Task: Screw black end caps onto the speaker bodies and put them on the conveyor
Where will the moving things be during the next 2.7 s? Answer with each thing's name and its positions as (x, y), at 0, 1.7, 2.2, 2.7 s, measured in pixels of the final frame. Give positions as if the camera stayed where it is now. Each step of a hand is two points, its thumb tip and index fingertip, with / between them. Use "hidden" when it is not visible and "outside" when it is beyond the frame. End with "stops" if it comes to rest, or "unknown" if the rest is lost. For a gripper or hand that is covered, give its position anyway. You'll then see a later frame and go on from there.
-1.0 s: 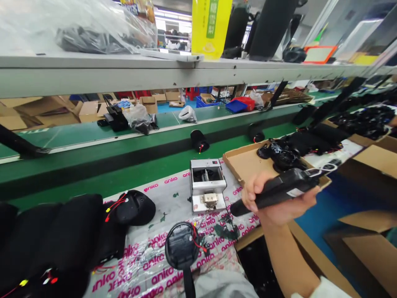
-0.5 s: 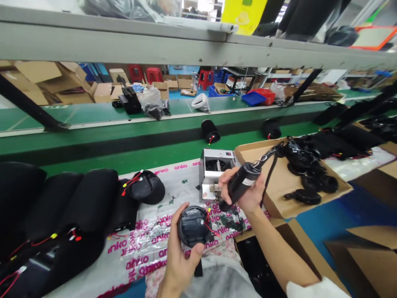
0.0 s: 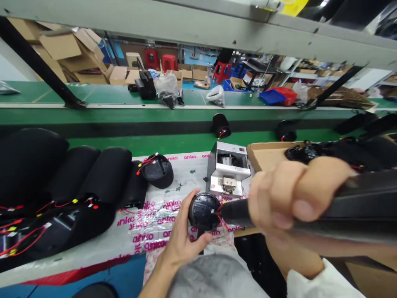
black electric screwdriver: (323, 205) (253, 211) (274, 180) (360, 192)
right hand: (359, 208)/(284, 229) (305, 215)/(215, 224) (321, 195)/(253, 175) outside/(333, 187)

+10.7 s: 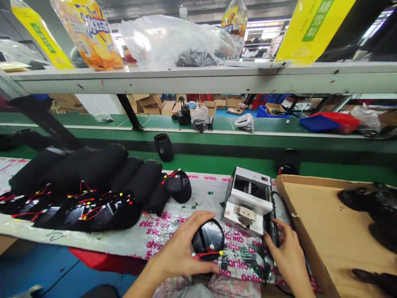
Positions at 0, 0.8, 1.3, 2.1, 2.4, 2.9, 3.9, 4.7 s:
black end cap with strap: (386, 286) outside hidden hidden hidden hidden (237, 252) (234, 253)
right hand: (266, 230)/(271, 219) (381, 270)/(383, 255) unknown

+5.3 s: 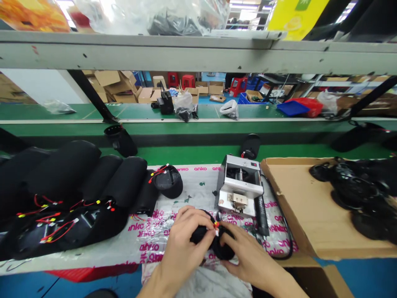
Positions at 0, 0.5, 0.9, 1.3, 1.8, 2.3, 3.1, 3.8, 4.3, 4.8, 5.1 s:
black end cap with strap: (224, 243) (238, 238) (240, 237) (237, 234) (239, 231) (235, 238) (214, 234) (212, 238) (205, 233) (203, 233) (202, 235)
left hand: (210, 224)/(213, 231) (218, 230)/(220, 235) (218, 225)/(218, 228) (219, 225)/(221, 229) (221, 227)/(224, 230) (215, 231)/(219, 233) (201, 234)/(209, 223) (207, 241)/(203, 212) (190, 221)/(200, 208) (184, 226)/(190, 222) (185, 226)/(192, 221)
right hand: (228, 260)/(222, 246) (249, 270)/(230, 213) (249, 272)/(232, 216) (243, 256)/(229, 210) (241, 241)/(226, 207) (247, 253)/(224, 210) (198, 280)/(212, 212) (210, 269)/(210, 211) (201, 255)/(212, 206) (217, 234)/(216, 218) (219, 234)/(217, 222)

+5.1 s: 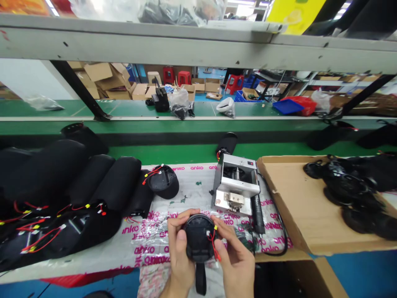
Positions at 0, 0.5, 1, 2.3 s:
black electric screwdriver: (257, 214) (257, 214) (270, 213) (308, 235)
left hand: (181, 228)/(189, 223) (200, 208)/(213, 215) (196, 205)/(212, 218) (199, 206)/(216, 220)
right hand: (216, 235)/(214, 223) (239, 226)/(230, 225) (261, 202)/(263, 195) outside/(353, 242)

